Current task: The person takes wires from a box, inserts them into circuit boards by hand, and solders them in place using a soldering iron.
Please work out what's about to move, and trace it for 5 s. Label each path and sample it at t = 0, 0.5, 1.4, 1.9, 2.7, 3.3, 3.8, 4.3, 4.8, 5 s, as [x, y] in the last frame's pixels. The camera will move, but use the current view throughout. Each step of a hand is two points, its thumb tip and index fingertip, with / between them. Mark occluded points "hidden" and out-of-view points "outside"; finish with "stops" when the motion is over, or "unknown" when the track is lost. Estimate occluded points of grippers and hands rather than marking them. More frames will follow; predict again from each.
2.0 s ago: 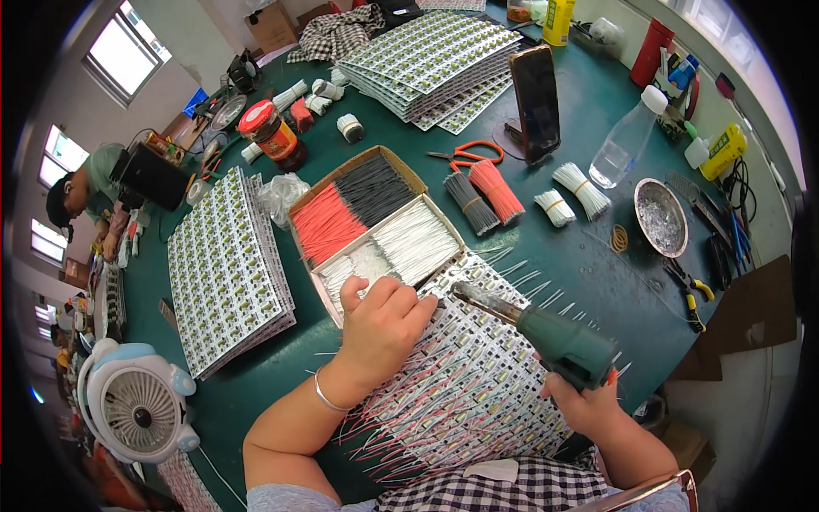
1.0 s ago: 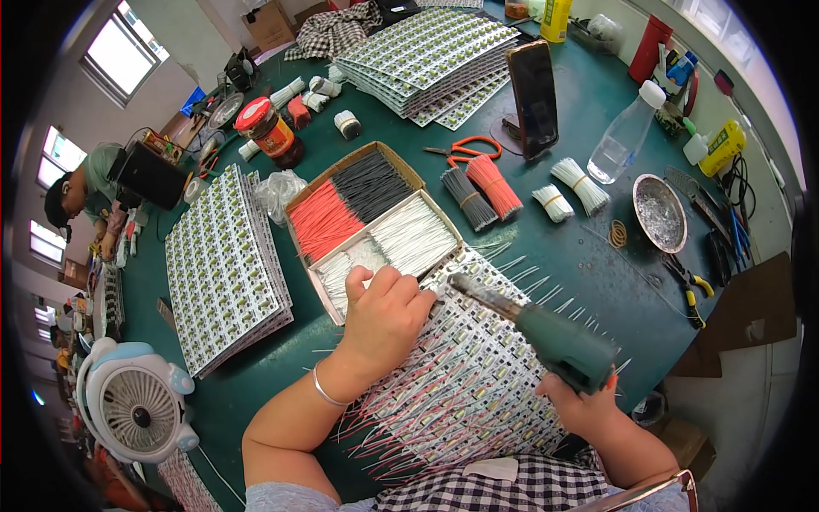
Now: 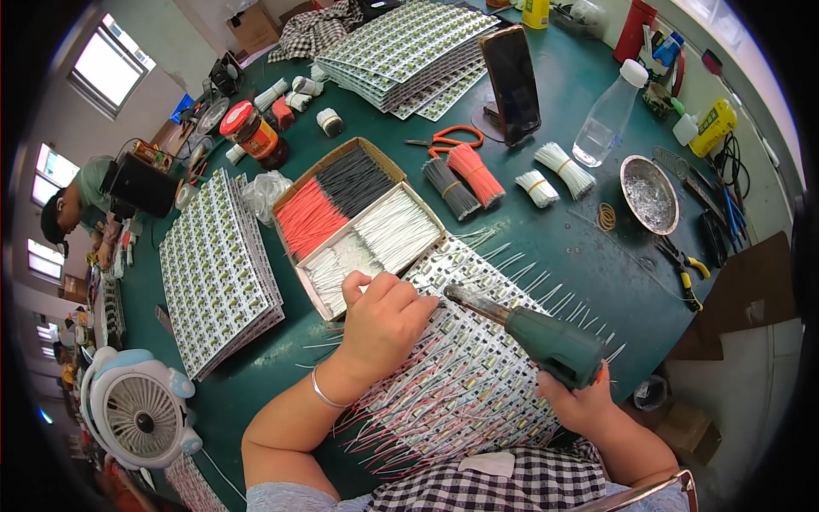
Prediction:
green soldering gun: [544, 337] [541, 343] [562, 335] [735, 310] [593, 382] [554, 357] [564, 362] [578, 369] [563, 374] [560, 374]
small bunch of white wires: [363, 288] [365, 289] [364, 292] [350, 294] [352, 328] [368, 309] [367, 308] [370, 314] [384, 320] [384, 320]
left hand: [420, 311]/[432, 305] [422, 313]/[433, 306] [423, 312]/[430, 308] [408, 313]/[419, 307] [413, 338]/[432, 332] [429, 327]/[437, 322] [430, 326]/[437, 322] [433, 328]/[441, 326] [439, 338]/[452, 331] unknown
right hand: [536, 384]/[535, 356] [530, 389]/[530, 367] [551, 379]/[547, 351] [697, 327]/[706, 300] [565, 420]/[563, 398] [541, 402]/[544, 386] [542, 405]/[545, 387] [561, 404]/[561, 384] [545, 419]/[547, 404] [546, 419]/[549, 402]

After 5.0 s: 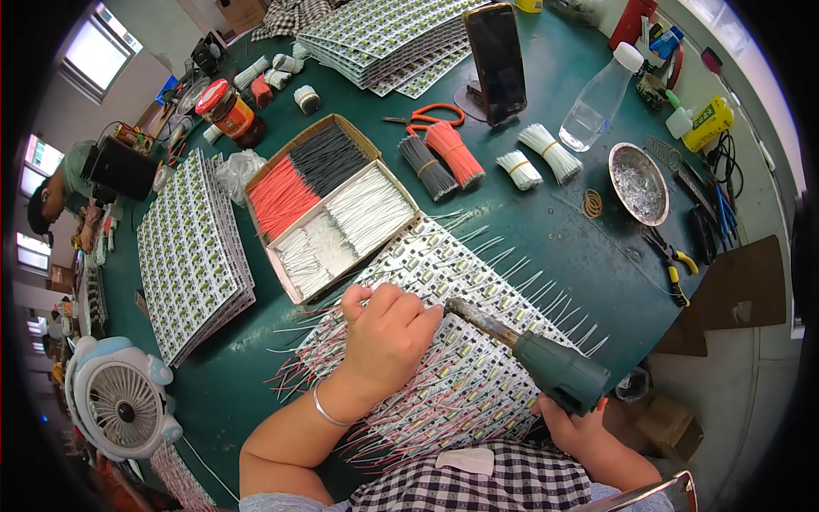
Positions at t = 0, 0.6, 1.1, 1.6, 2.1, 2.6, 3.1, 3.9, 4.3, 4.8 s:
green soldering gun: [549, 362] [576, 362] [563, 376] [557, 378] [582, 386] [565, 391] [579, 400] [570, 406] [564, 410] [585, 424]
small bunch of white wires: [363, 303] [363, 302] [375, 313] [378, 310] [374, 310] [389, 325] [391, 323] [403, 334] stops
right hand: [534, 408]/[537, 391] [545, 406]/[549, 393] [546, 419]/[551, 401] [541, 419]/[546, 402] [558, 421]/[562, 404] [548, 429]/[554, 409] [549, 428]/[552, 405] [549, 440]/[553, 418] [543, 439]/[547, 415] [561, 445]/[562, 426]

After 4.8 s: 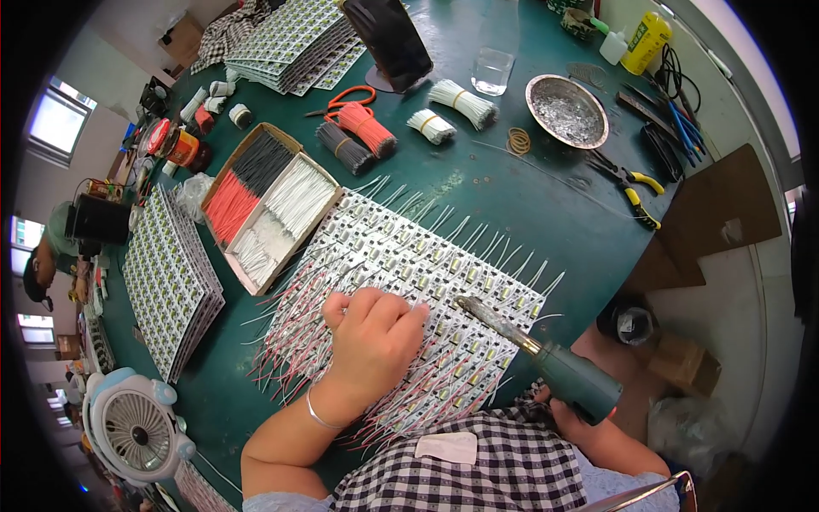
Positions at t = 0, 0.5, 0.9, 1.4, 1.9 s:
green soldering gun: [567, 372] [555, 372] [551, 373] [599, 348] [605, 322]
small bunch of white wires: [346, 310] [364, 313] [367, 310] [382, 307] [299, 268]
left hand: [411, 323]/[424, 312] [422, 330]/[438, 317] [426, 331]/[440, 318] [432, 326]/[439, 318] [315, 263]/[313, 252]
right hand: [545, 398]/[541, 378] [539, 401]/[534, 382] [534, 400]/[532, 379] [570, 390]/[572, 343] [579, 367]/[581, 317]

